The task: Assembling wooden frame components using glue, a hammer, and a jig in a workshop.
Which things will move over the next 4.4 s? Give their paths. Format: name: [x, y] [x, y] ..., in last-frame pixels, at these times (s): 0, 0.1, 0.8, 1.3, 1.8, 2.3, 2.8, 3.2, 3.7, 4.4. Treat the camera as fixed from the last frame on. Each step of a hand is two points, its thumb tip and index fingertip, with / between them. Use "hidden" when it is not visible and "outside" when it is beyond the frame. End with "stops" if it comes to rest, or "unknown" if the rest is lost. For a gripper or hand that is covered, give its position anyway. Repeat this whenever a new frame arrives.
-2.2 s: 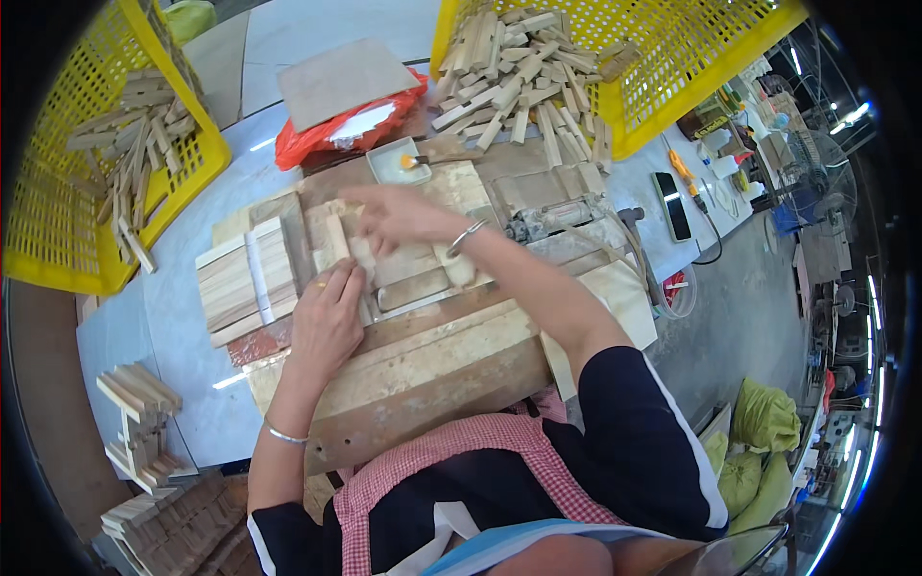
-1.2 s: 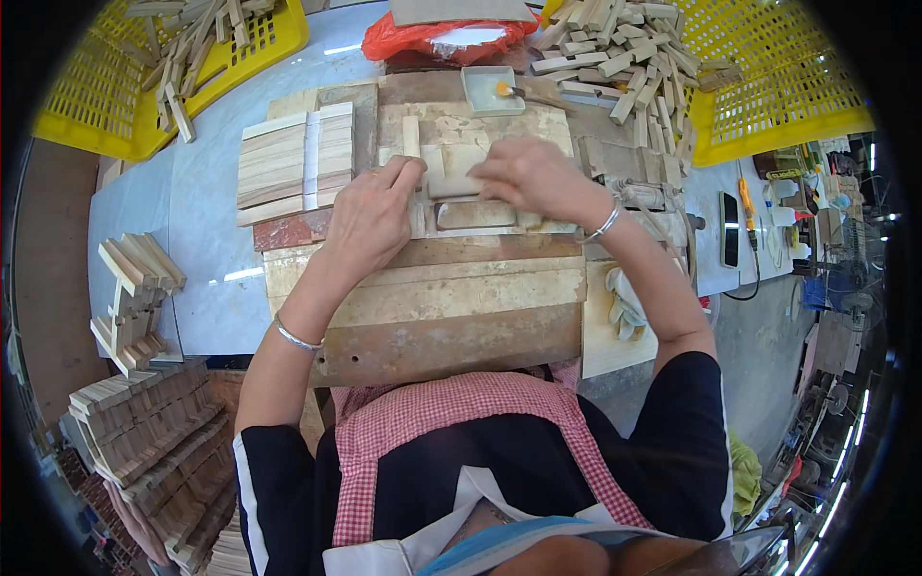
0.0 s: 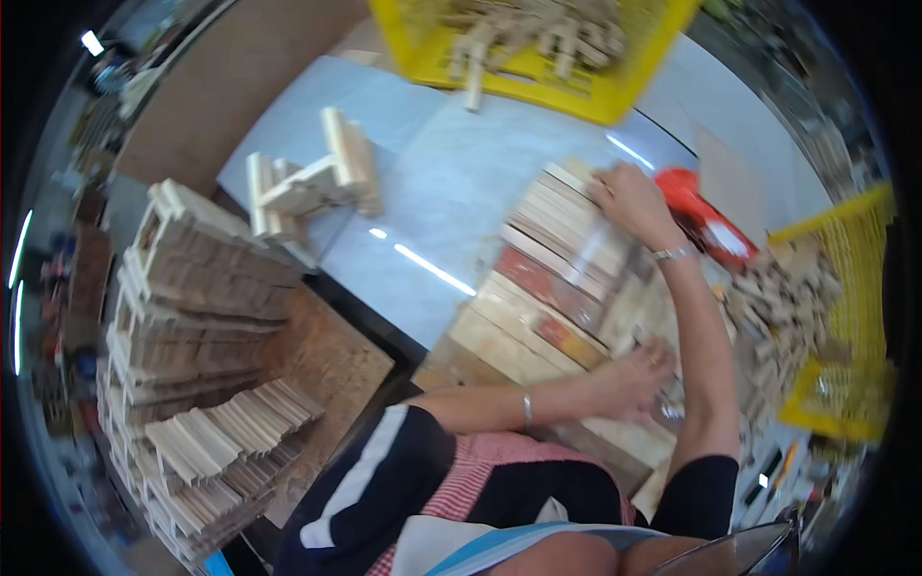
pale wooden crossbar: hidden hidden hidden [649, 329] [660, 353] [662, 349] [660, 349] [654, 344] [651, 341] [658, 347]
whitish notched wooden side rail: [571, 180] [570, 178] [571, 186] [715, 316] [703, 366] [698, 367] stops
white wiping rag: [679, 483] [679, 483] [679, 483] [679, 483] [679, 483] [679, 483] [679, 483] [679, 483] [699, 413] [720, 405]
left hand: [647, 422]/[666, 367] [648, 420]/[668, 366] [644, 410]/[669, 361] [644, 398]/[669, 345] [639, 407]/[673, 354] [642, 404]/[678, 354] [646, 415]/[688, 388] [641, 408]/[681, 381] [634, 404]/[657, 356] [651, 383]/[665, 356]
right hand: [597, 190]/[603, 185] [592, 190]/[600, 189] [589, 195]/[593, 188] [705, 297]/[708, 261] [704, 333]/[718, 309] [705, 323]/[717, 316] [712, 325]/[715, 314] [712, 426]/[723, 412] [689, 420]/[700, 401] [723, 386]/[725, 373]

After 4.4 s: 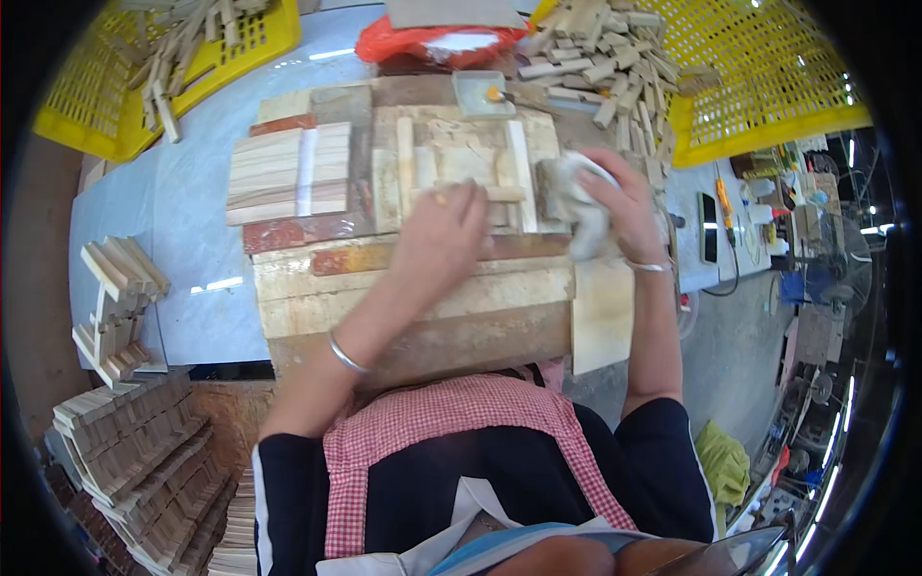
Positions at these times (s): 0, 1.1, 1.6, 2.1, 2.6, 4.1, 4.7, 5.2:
pale notched wooden side rail: [406, 170] [526, 168] [530, 172] stops
pale wooden crossbar: [467, 194] [472, 176] [480, 188] [469, 192] [449, 192] [467, 194] stops
whitish notched wooden side rail: [521, 174] [407, 150] [411, 162] [408, 175] stops
white wiping rag: [583, 202] [612, 260] [573, 190] [536, 217] [474, 157] [611, 282] stops
claw hammer: [676, 223] [676, 223] [676, 223] [676, 223] [676, 223] [622, 169] [541, 170] [568, 159]
left hand: [488, 232]/[480, 197] [469, 189]/[478, 172] [470, 200]/[478, 179] [510, 261]/[485, 195] [501, 257]/[492, 211] [504, 261]/[489, 188] [505, 262]/[487, 196] [505, 263]/[487, 199]
right hand: [573, 180]/[567, 167] [611, 269]/[619, 249] [571, 201]/[574, 160] [530, 220]/[526, 196] [488, 171]/[488, 150] [614, 216]/[624, 185] [552, 212]/[557, 177] [582, 208]/[588, 180]

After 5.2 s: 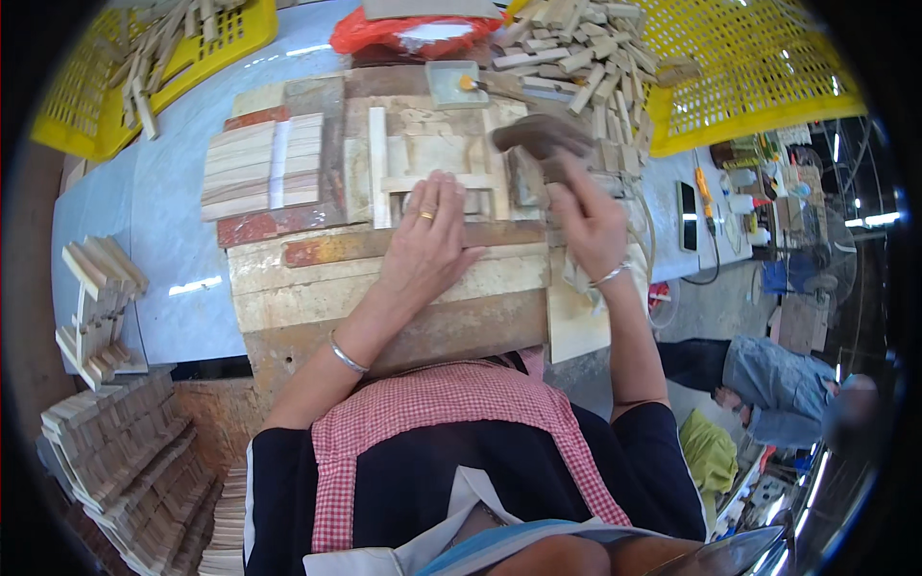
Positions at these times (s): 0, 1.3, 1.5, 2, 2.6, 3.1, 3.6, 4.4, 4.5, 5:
pale notched wooden side rail: [497, 166] [67, 276] [71, 280] [75, 272] stops
pale wooden crossbar: [438, 181] [74, 310] stops
whitish notched wooden side rail: [379, 166] [65, 358] stops
claw hammer: [545, 145] hidden hidden [656, 211] stops
pale notched wooden side rail: hidden hidden hidden [236, 218] [320, 176] [390, 149] [394, 141] [395, 142] [393, 147] [380, 153]
grey-brown notched wooden crossbar: hidden hidden hidden hidden hidden hidden hidden [643, 104] [536, 106] [432, 181]
left hand: [481, 251]/[462, 187] [86, 292]/[77, 294] [94, 301]/[81, 295] [94, 306]/[82, 294] [173, 283]/[157, 258] [300, 223]/[297, 190] [381, 203]/[385, 175] [371, 201]/[384, 162] stops
right hand: [558, 194]/[565, 166] [646, 190]/[647, 176] [469, 144]/[458, 125] [235, 219]/[250, 207] [257, 160]/[255, 126] [378, 125]/[386, 107] [452, 96]/[457, 84] [642, 142]/[641, 133] [577, 145]/[574, 130] [483, 184]/[463, 171]

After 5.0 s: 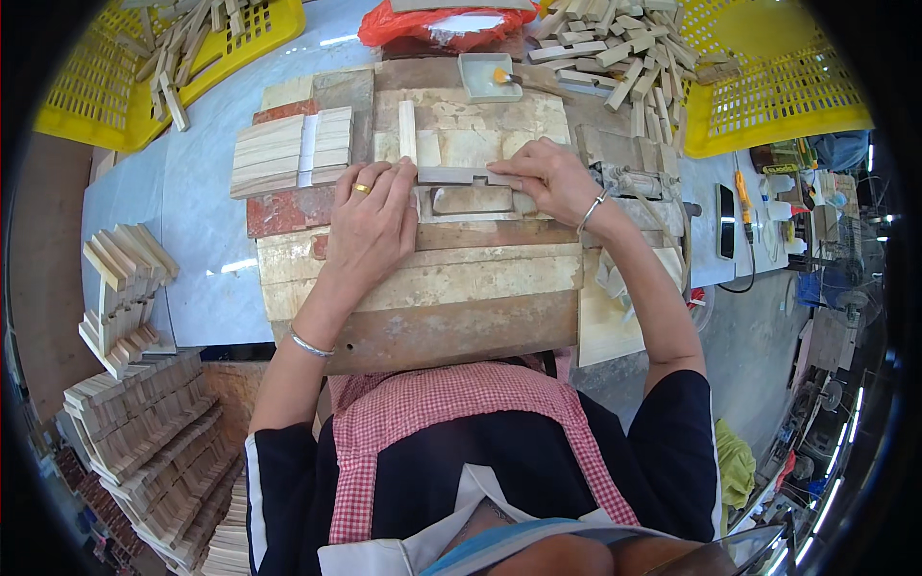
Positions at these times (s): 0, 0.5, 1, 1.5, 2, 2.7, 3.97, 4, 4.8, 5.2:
white wiping rag: [612, 276] [612, 276] [612, 276] [612, 276] [612, 276] [612, 276] [522, 164] [527, 154] [639, 263] [609, 265]
pale notched wooden side rail: [408, 151] [410, 149] [408, 162] [408, 162] [408, 162] [408, 162] [408, 162] [408, 162] [416, 136] [464, 40]
grey-brown notched wooden crossbar: [464, 177] [465, 180] [472, 177] [476, 178] [480, 178] [478, 180] [473, 180] [473, 178] [490, 170] [477, 104]
light notched wooden side rail: hidden hidden hidden [292, 126] [517, 87] [544, 160] [533, 157] [533, 157] [539, 157] [490, 153]
left hand: [406, 199]/[411, 163] [413, 207]/[413, 167] [512, 250]/[490, 180] [517, 258]/[505, 200] [515, 250]/[495, 183] [528, 255]/[540, 196] [505, 247]/[491, 182] [506, 247]/[492, 182] [487, 185]/[482, 168] [457, 98]/[465, 90]
right hand: [516, 181]/[495, 167] [517, 184]/[496, 170] [518, 177]/[501, 166] [285, 140]/[292, 122] [490, 79]/[495, 35] [531, 123]/[529, 99] [547, 176]/[540, 157] [542, 165]/[536, 148] [636, 257]/[641, 242] [595, 273]/[615, 253]

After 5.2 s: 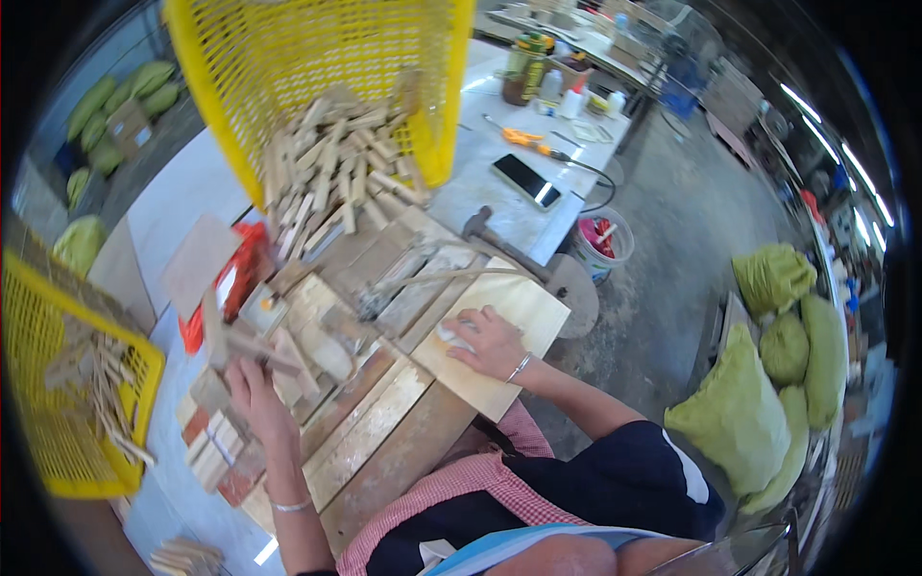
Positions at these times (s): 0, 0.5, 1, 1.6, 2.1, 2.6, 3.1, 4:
white wiping rag: [457, 334] [449, 338] [454, 332] [324, 358] [257, 388] [451, 328] [460, 333] [478, 343]
pale notched wooden side rail: [215, 331] [310, 360] [314, 329] [323, 335] stops
grey-brown notched wooden crossbar: [259, 350] [274, 391] [298, 357] [309, 381] [309, 385] [313, 385] [301, 385] [301, 385]
light notched wooden side rail: [297, 364] [241, 392] [253, 382] [266, 406] stops
left hand: [247, 357]/[252, 343] [277, 400]/[285, 391] [310, 357]/[303, 346] [367, 400]/[311, 372] [377, 397]/[332, 376] [365, 397]/[310, 375] [203, 542]/[175, 531] outside
right hand: [453, 350]/[451, 323] [453, 349]/[444, 338] [468, 336]/[452, 323] [341, 345]/[328, 346] [282, 376]/[270, 376] [461, 331]/[451, 308] [380, 423]/[361, 423] [385, 447]/[369, 446]

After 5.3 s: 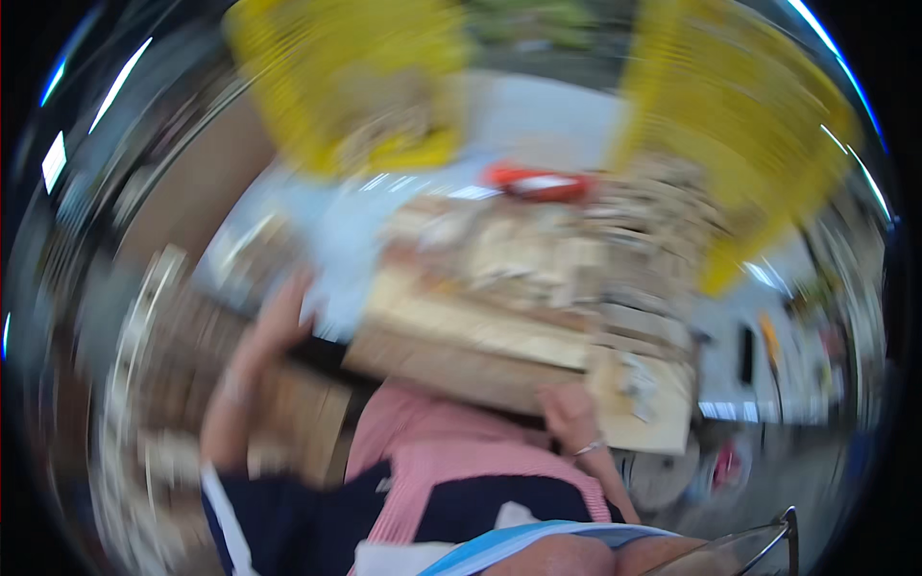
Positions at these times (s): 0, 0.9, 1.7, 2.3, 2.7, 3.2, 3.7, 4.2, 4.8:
left hand: [311, 311]/[309, 277] [104, 353]/[115, 350] [345, 132]/[357, 128] [127, 417]/[120, 420] [128, 418]/[122, 421] [118, 309]/[108, 298] [415, 302]/[427, 267] [529, 319]/[527, 277] [537, 332]/[531, 280]
right hand: [543, 398]/[544, 394] [501, 395]/[499, 389] [491, 402]/[492, 393] [510, 390]/[507, 385] [511, 386]/[509, 381] [495, 397]/[494, 389] [594, 387]/[595, 382] [681, 386]/[688, 373] [708, 391]/[714, 388]

